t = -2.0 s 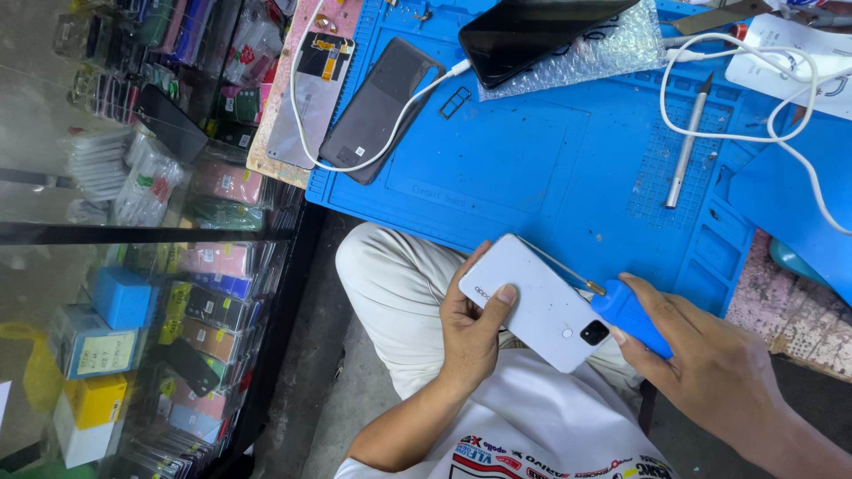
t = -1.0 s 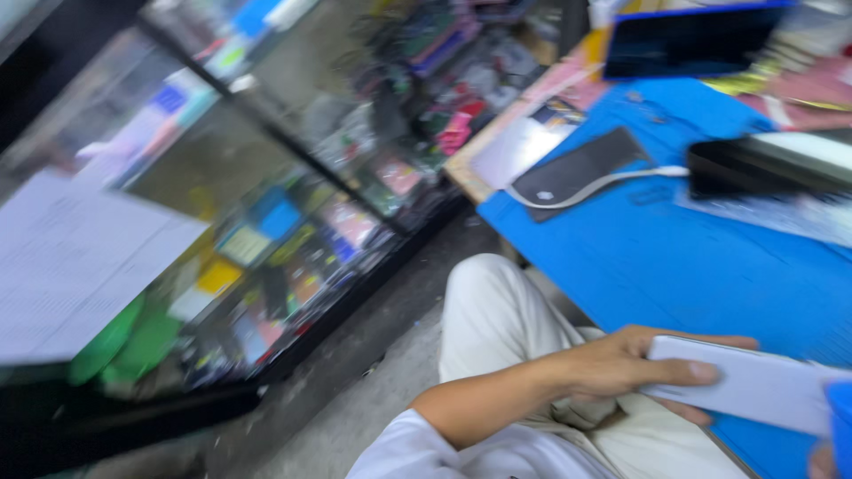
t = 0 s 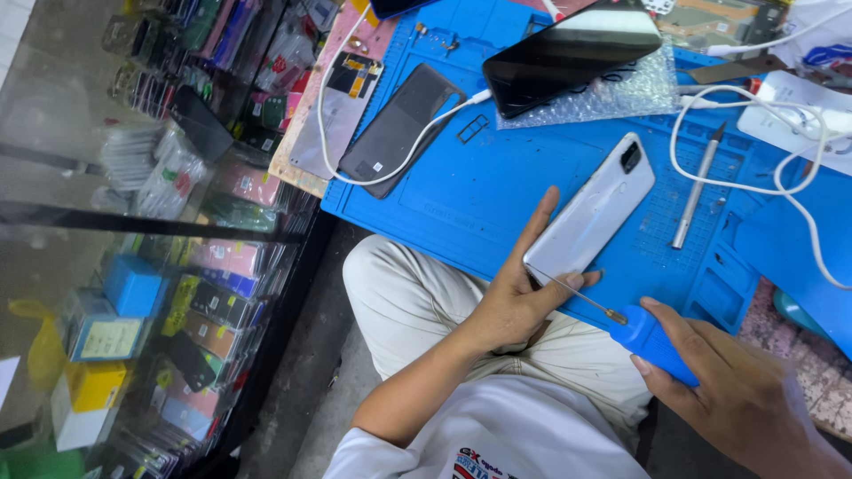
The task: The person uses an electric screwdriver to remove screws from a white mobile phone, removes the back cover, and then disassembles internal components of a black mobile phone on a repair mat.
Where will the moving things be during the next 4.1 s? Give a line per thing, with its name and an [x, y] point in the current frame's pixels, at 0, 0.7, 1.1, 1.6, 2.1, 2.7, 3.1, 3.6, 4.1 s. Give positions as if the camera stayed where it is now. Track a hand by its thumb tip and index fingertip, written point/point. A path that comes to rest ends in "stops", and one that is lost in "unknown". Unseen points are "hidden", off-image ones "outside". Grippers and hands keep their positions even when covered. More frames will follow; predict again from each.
blue electric screwdriver: [659, 346] [665, 326] [682, 317] [692, 310] [687, 314] [696, 306] [701, 300] [711, 289] [708, 291]
right hand: [643, 365]/[649, 305] [647, 353]/[655, 284] [660, 343]/[674, 273] [668, 334]/[683, 268] [664, 341]/[678, 271] [667, 329]/[684, 260] [670, 322]/[691, 255] [684, 309]/[705, 243] [679, 309]/[700, 244]

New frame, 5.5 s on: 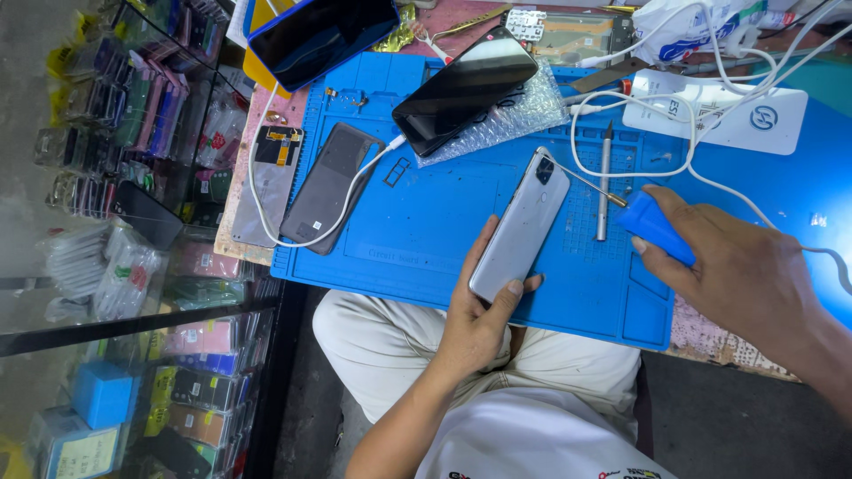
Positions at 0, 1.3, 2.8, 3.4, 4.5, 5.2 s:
white Oppo phone: [520, 225] [518, 223] [504, 236] [514, 237] [486, 252] [486, 252]
blue electric screwdriver: [659, 229] [624, 298] [605, 253] [592, 264] [483, 381] [477, 386]
left hand: [517, 280]/[493, 221] [514, 276]/[491, 217] [471, 240]/[456, 215] [537, 210]/[513, 213] [367, 314]/[372, 307] [391, 297]/[404, 296]
right hand: [644, 250]/[655, 191] [605, 323]/[604, 257] [615, 243]/[583, 218] [586, 268]/[571, 223] [481, 397]/[459, 362] [481, 378]/[450, 361]

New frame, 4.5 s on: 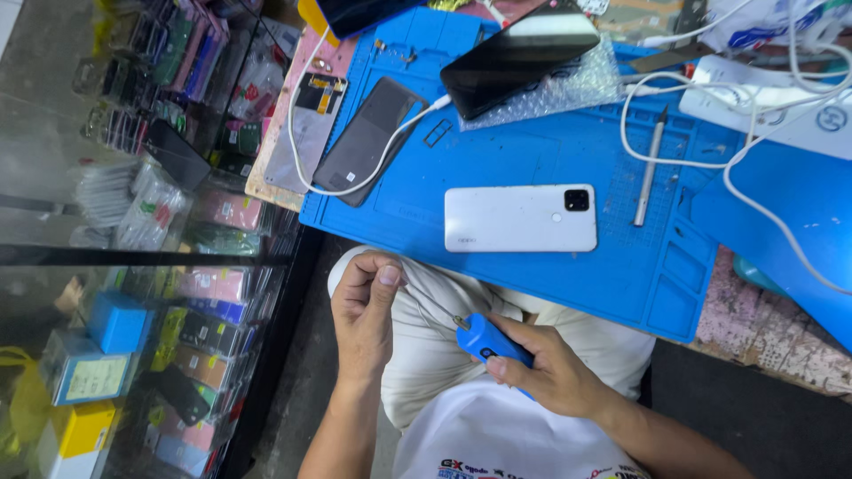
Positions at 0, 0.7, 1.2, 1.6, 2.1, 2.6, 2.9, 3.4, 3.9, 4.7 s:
white Oppo phone: [520, 218] [520, 218] [520, 218] [520, 218] [520, 218] [513, 239] [500, 181] [503, 187] stops
blue electric screwdriver: [498, 351] [491, 356] [489, 356] [483, 366] [614, 353] [686, 321] [609, 280] [599, 266] [597, 267] [604, 259]
left hand: [393, 269]/[397, 264] [419, 254]/[432, 255] [419, 251]/[429, 258] [339, 234]/[362, 242] [288, 309]/[283, 279] [499, 264]/[479, 233] [477, 215]/[478, 197] [484, 220]/[486, 192] stops
right hand: [495, 366]/[474, 331] [497, 347]/[465, 329] [494, 349]/[464, 327] [485, 363]/[464, 344] [607, 368]/[603, 322] [670, 329]/[680, 281] [591, 299]/[603, 243] [579, 291]/[583, 232] [579, 292]/[582, 230] [579, 280]/[592, 220]

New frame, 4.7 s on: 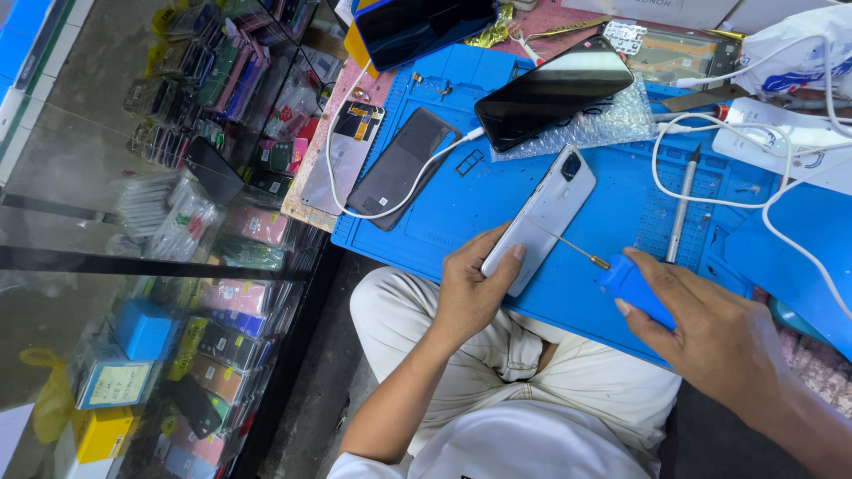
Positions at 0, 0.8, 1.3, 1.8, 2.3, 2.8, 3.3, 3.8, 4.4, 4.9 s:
blue electric screwdriver: [642, 293] [640, 293] [651, 274] [662, 259] [666, 251] [643, 277] [653, 263] [636, 287] [631, 300] [634, 300]
right hand: [616, 311]/[631, 253] [621, 316]/[627, 254] [629, 292]/[641, 237] [642, 281]/[651, 222] [646, 271]/[660, 212] [626, 297]/[633, 238] [633, 283]/[644, 224] [621, 306]/[625, 248] [610, 322]/[621, 261] [612, 323]/[624, 262]

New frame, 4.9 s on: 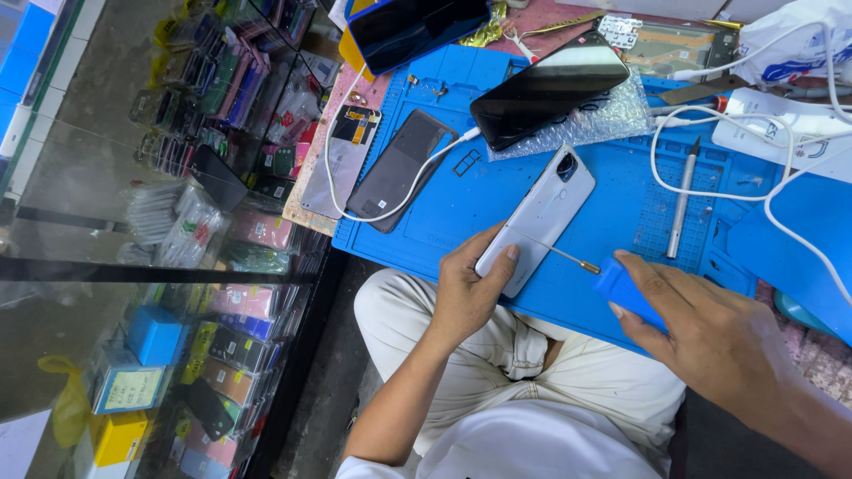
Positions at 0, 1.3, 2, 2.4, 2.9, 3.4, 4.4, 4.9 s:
white Oppo phone: [535, 221] [535, 221] [532, 222] [534, 225] [552, 307] [488, 292] [462, 309] [461, 311]
blue electric screwdriver: [634, 295] [631, 294] [665, 241] [699, 212] [610, 259] [655, 294] [648, 294] [645, 295]
left hand: [515, 250]/[513, 221] [515, 250]/[513, 222] [512, 249]/[510, 221] [506, 247]/[508, 224] [560, 295]/[568, 255] [477, 249]/[511, 227] [488, 258]/[541, 275] [487, 259]/[539, 276]
right hand: [612, 319]/[623, 257] [612, 318]/[619, 255] [646, 260]/[660, 200] [681, 215]/[670, 177] [598, 284]/[579, 232] [635, 317]/[638, 255] [639, 321]/[631, 263] [638, 326]/[631, 269]

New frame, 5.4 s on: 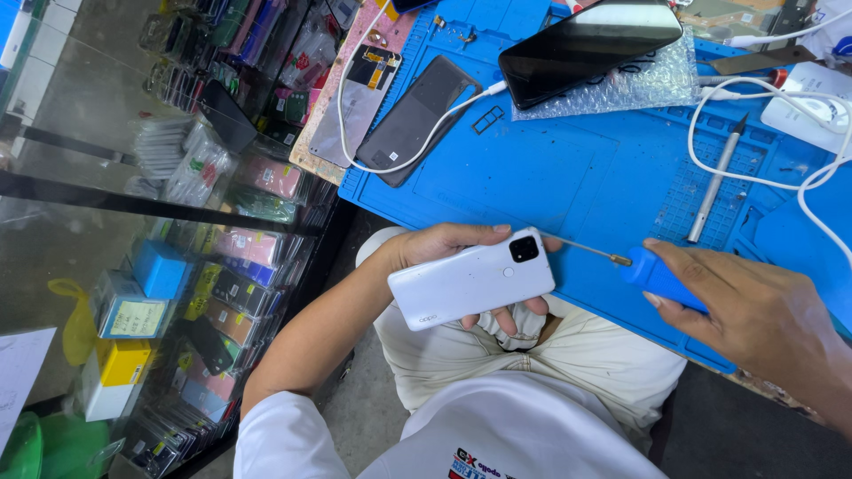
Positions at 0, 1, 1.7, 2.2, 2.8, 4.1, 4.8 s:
white Oppo phone: [473, 278] [502, 237] [503, 236] [507, 233] [498, 228] [488, 239] [530, 220]
blue electric screwdriver: [668, 278] [624, 286] [638, 272] [623, 278] [595, 304] [693, 202] [734, 137]
left hand: [505, 227]/[556, 247] [472, 161]/[537, 150] [472, 161]/[538, 148] [475, 160]/[541, 142] [464, 156]/[529, 140] [462, 168]/[519, 144] [545, 213]/[563, 176]
right hand: [655, 309]/[658, 249] [603, 315]/[605, 251] [614, 294]/[622, 238] [604, 300]/[609, 243] [588, 331]/[580, 273] [671, 224]/[694, 165] [435, 376]/[393, 247]

